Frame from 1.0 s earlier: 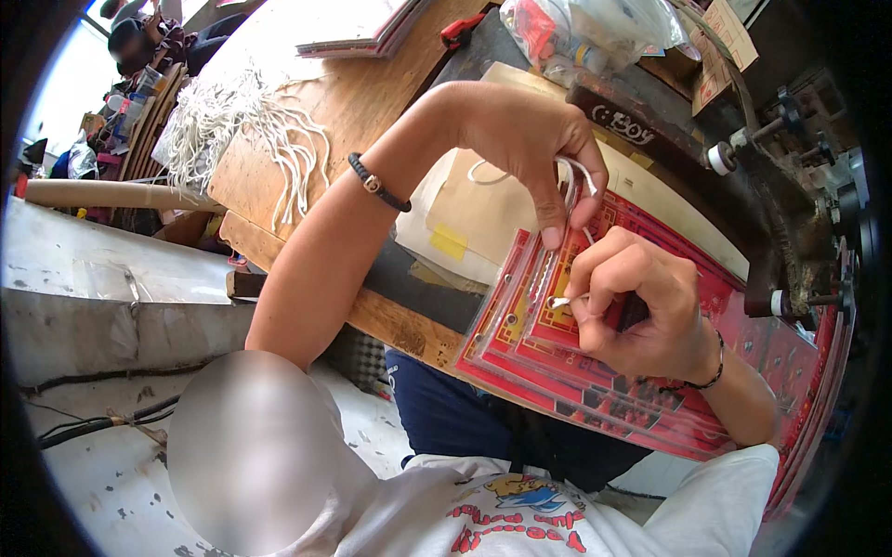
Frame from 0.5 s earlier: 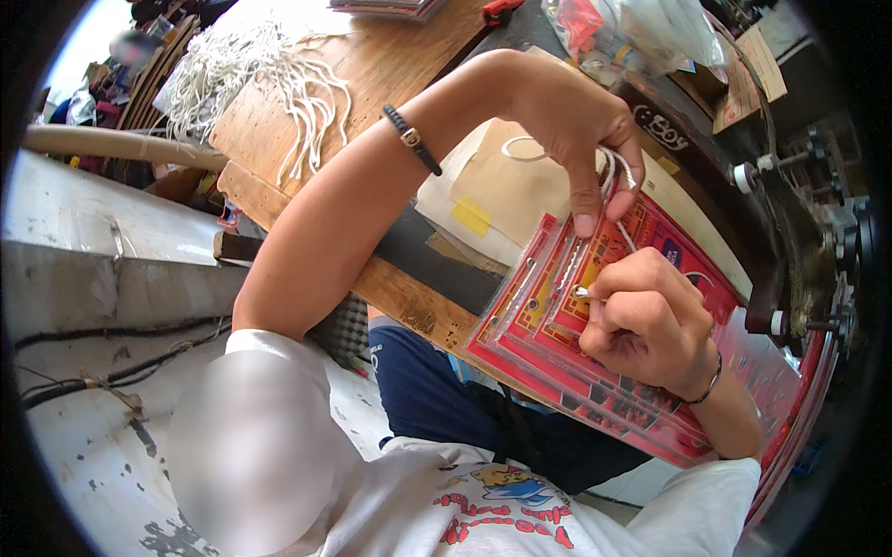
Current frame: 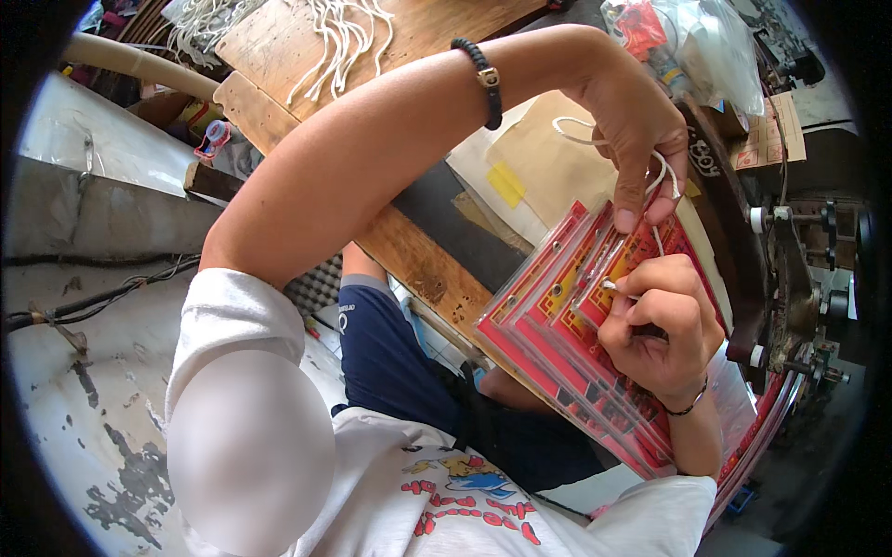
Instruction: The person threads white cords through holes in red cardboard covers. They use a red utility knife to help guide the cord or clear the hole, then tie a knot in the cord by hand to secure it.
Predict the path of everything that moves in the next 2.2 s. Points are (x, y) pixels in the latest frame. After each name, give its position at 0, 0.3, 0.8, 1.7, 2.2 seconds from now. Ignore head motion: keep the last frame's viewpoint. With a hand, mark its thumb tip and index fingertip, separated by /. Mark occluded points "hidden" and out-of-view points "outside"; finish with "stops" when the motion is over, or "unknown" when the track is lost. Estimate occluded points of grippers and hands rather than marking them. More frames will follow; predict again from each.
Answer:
white cord: (659, 174) (662, 171) (666, 170) (670, 168) (634, 171)
left hand: (611, 233)/(627, 216) (614, 234)/(630, 216) (624, 234)/(643, 221) (622, 231)/(636, 210) (588, 218)/(603, 197)
right hand: (615, 294)/(635, 301) (609, 295)/(620, 291) (611, 292)/(627, 280) (599, 333)/(622, 274) (582, 327)/(611, 271)

